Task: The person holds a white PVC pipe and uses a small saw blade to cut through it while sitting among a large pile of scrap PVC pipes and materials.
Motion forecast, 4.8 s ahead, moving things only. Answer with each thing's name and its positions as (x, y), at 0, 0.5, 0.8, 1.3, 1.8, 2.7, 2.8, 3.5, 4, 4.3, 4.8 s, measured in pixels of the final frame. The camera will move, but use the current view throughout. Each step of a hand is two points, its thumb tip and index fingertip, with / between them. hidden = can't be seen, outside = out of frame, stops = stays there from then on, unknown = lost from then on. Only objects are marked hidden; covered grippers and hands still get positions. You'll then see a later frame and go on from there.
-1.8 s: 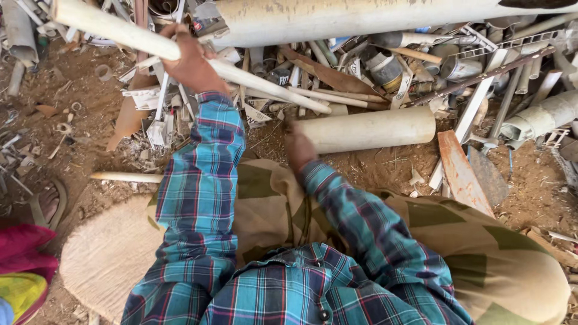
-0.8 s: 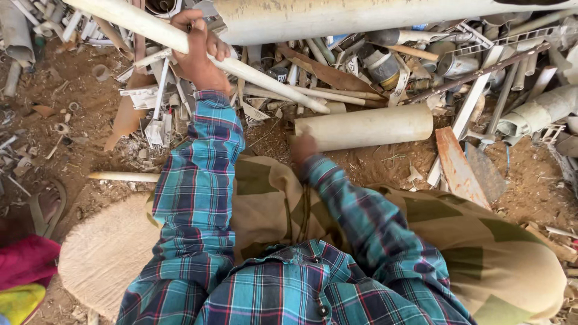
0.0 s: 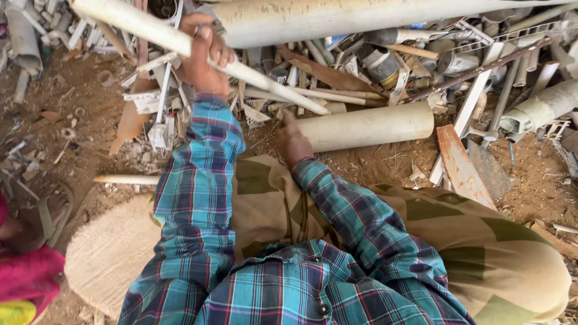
long thin white PVC pipe: (204, 57) (199, 56) (197, 56) (189, 60) (200, 51) (272, 44) (278, 51) (281, 60) (277, 65) (280, 65) (276, 60)
small red saw blade: (285, 96) (313, 107) (284, 91) (302, 113) (309, 110) (317, 93) (322, 111) (330, 127) (310, 92) (316, 96) (328, 126)
left hand: (207, 29)/(208, 23) (200, 27)/(198, 21) (194, 24)/(191, 21) (174, 33)/(169, 32) (234, 44)/(229, 38) (285, 12)/(286, 10) (291, 15)/(291, 12) (277, 18)/(274, 21) (277, 26)/(283, 22) (281, 24)/(279, 27) (267, 14)/(265, 17)
right hand: (299, 136)/(305, 128) (303, 133)/(306, 134) (284, 132)/(291, 114) (283, 132)/(287, 124) (296, 133)/(302, 128) (306, 133)/(313, 125) (307, 137)/(313, 131) (311, 146)/(315, 140) (303, 142)/(308, 134) (305, 143)/(310, 135) (309, 150)/(315, 144)

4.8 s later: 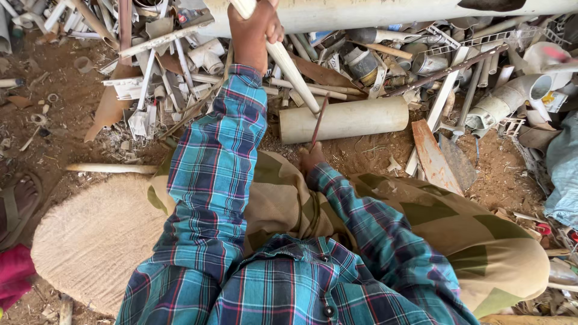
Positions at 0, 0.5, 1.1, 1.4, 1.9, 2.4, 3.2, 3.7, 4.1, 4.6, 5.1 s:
long thin white PVC pipe: (277, 51) (284, 48) (291, 45) (287, 40) (287, 44) (286, 44) (275, 30) (274, 32) (274, 35) (276, 34) (284, 39)
small red saw blade: (319, 123) (325, 110) (331, 122) (340, 122) (316, 95) (338, 120) (346, 122) (329, 108) (314, 99) (332, 121) (331, 116)
left hand: (271, 2)/(269, 4) (286, 9)/(282, 3) (294, 5)/outside (296, 10)/(300, 1) (292, 17)/(298, 9) (286, 15)/(293, 7) (293, 21)/(294, 19) (299, 28)/(301, 21) (296, 27)/(298, 20) (287, 19)/(289, 15) (293, 20)/(294, 20)
right hand: (300, 146)/(305, 140) (308, 140)/(313, 138) (316, 137)/(324, 128) (318, 139)/(322, 135) (310, 132)/(316, 124) (324, 138)/(328, 132) (326, 140)/(333, 133) (313, 133)/(321, 123) (309, 135)/(317, 124) (317, 141)/(324, 129) (314, 138)/(322, 130)

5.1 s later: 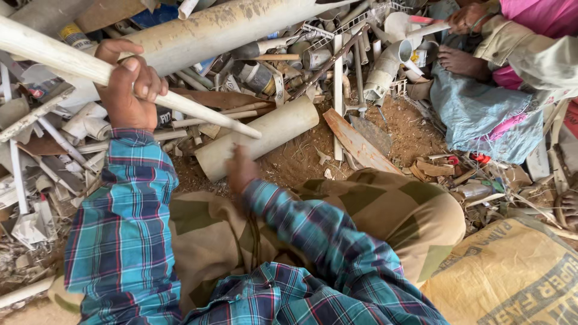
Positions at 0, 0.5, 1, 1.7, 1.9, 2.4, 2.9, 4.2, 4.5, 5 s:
long thin white PVC pipe: (132, 82) (119, 79) (115, 75) (123, 79) (125, 81) (120, 77) (126, 80) (129, 78) (131, 79) (136, 78)
small red saw blade: (235, 134) (236, 135) (235, 138) (236, 134) (234, 136) (242, 138) (208, 123) (241, 135) (253, 142) (218, 115)
left hand: (133, 61)/(136, 60) (117, 49)/(117, 47) (119, 48)/(119, 45) (119, 50)/(119, 46) (118, 49)/(119, 45) (121, 49)/(122, 48) (127, 51)/(127, 52) (131, 47)/(130, 48) (133, 49)/(130, 48) (145, 53)/(145, 53)
right hand: (227, 160)/(232, 149) (230, 163)/(235, 151) (230, 161)/(235, 154) (230, 164)/(236, 153) (235, 155)/(235, 153) (233, 161)/(235, 152) (221, 164)/(222, 150) (233, 158)/(238, 149) (241, 160)/(248, 153) (226, 157)/(228, 145)

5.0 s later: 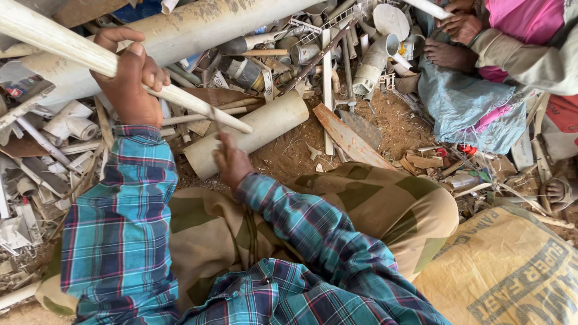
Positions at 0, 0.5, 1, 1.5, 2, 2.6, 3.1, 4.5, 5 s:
long thin white PVC pipe: (129, 72) (132, 73) (117, 75) (98, 71) (112, 73) (117, 79) (112, 78) (87, 65) (126, 69)
small red saw blade: (214, 110) (235, 130) (248, 133) (206, 106) (245, 132) (229, 133) (232, 106) (249, 132) (211, 95)
left hand: (138, 45)/(138, 45) (134, 49)/(132, 43) (135, 64)/(142, 56) (109, 45)/(110, 42) (87, 34)/(89, 35) (88, 37)/(90, 36) (85, 40)/(86, 43) (93, 35)/(93, 36) (134, 40)/(132, 39)
right hand: (222, 153)/(224, 141) (231, 147)/(228, 146) (238, 152)/(242, 141) (214, 160)/(220, 149) (236, 159)/(245, 151) (225, 157)/(229, 147) (225, 151)/(233, 142) (237, 155)/(240, 151) (219, 153)/(221, 143)

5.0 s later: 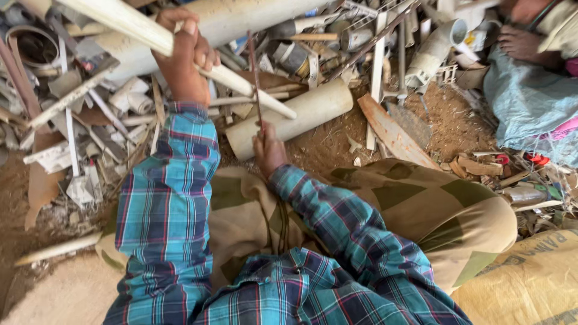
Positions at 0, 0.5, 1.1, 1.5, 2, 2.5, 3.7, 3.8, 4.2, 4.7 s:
long thin white PVC pipe: (185, 54) (166, 49) (176, 55) (171, 56) (165, 55) (196, 65) (221, 86) (223, 85) (223, 90) (219, 85)
small red saw blade: (256, 83) (296, 120) (250, 90) (267, 106) (285, 121) (246, 84) (295, 121) (266, 112) (257, 113) (279, 115)
left hand: (194, 26)/(192, 25) (181, 26)/(180, 26) (177, 22)/(175, 24) (154, 25)/(154, 21) (148, 21)/(147, 17) (164, 23)/(159, 19) (158, 34)/(166, 51) (167, 42)/(171, 50) (164, 42)/(176, 64) (159, 36)/(170, 51)
right hand: (259, 140)/(262, 130) (278, 139)/(281, 134) (256, 141)/(262, 131) (264, 141)/(269, 131) (274, 142)/(279, 134) (256, 142)/(260, 129) (279, 141)/(282, 136) (258, 143)/(262, 134) (257, 145)/(260, 135) (271, 140)/(276, 134)

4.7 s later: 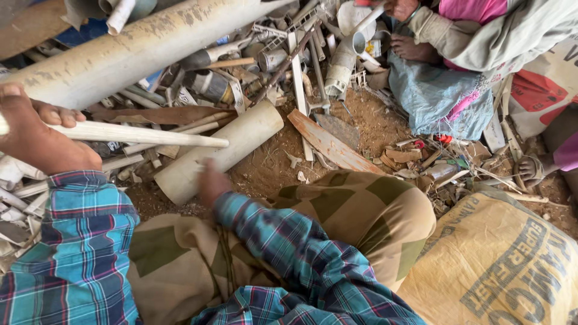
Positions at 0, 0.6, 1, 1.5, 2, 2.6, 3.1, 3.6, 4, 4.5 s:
long thin white PVC pipe: (114, 133) (101, 130) (49, 122) (53, 123) (36, 123) (46, 121) (62, 116) (54, 115) (48, 115) (31, 120)
small red saw blade: (203, 146) (173, 148) (158, 122) (216, 154) (190, 142) (193, 130) (187, 125) (214, 148) (189, 138) (180, 132)
left hand: (16, 91)/(36, 105) (29, 88)/(29, 91) (20, 86)/(22, 84) (1, 82)/(4, 82) (36, 95)/(49, 96) (58, 101)/(69, 93) (51, 100)/(68, 92) (46, 87)/(51, 79) (21, 73)/(22, 76) outside/(8, 81)
right hand: (199, 174)/(204, 166) (187, 180)/(192, 162) (185, 181)/(188, 168) (203, 176)/(205, 169) (188, 176)/(194, 165) (188, 160)/(194, 160) (198, 162)/(194, 160) (210, 164)/(212, 159) (194, 166)/(195, 161) (189, 165)/(190, 163)

